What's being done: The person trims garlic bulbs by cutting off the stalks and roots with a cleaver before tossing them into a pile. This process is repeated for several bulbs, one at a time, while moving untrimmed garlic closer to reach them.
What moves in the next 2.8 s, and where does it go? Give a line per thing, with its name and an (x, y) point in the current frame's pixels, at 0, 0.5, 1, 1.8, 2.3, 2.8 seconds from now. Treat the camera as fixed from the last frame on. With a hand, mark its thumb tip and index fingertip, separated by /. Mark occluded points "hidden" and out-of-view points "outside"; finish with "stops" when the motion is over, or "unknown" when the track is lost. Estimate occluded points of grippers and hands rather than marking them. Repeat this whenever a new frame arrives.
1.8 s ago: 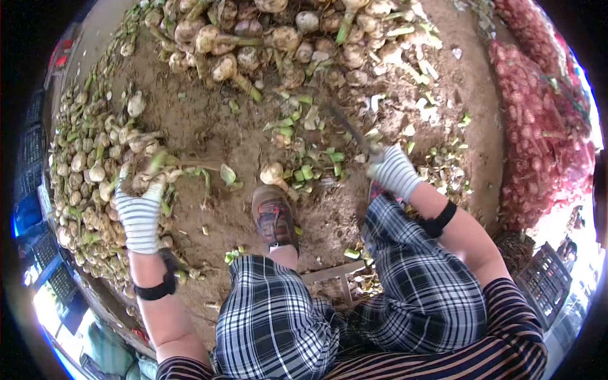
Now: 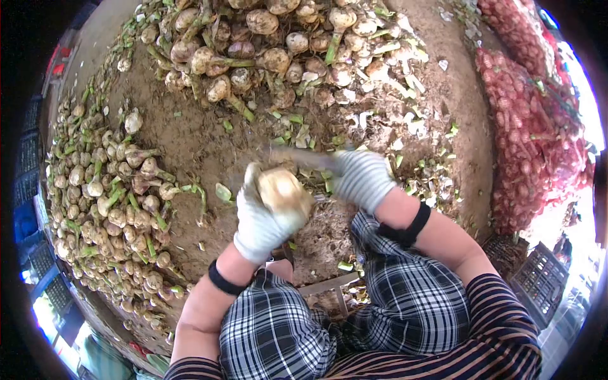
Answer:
metal cleaver: (304, 158) (305, 130) (340, 176) (275, 148) (335, 130) (315, 112)
garlic bulb with pale stalk: (280, 191) (234, 151) (178, 190) (180, 217) stops
garlic bulb with long green stalk: (219, 88) (219, 88) (219, 88) (249, 128) (282, 185) (257, 161)
left hand: (310, 191)/(304, 169) (212, 149)/(241, 140) (184, 188)/(188, 154) (225, 124)/(251, 118) (234, 147)/(271, 136) (236, 159)/(249, 141)
right hand: (344, 177)/(348, 173) (333, 176)/(336, 174) (354, 192)/(355, 184) (334, 145)/(337, 139) (369, 153)/(372, 149) (343, 162)/(339, 157)

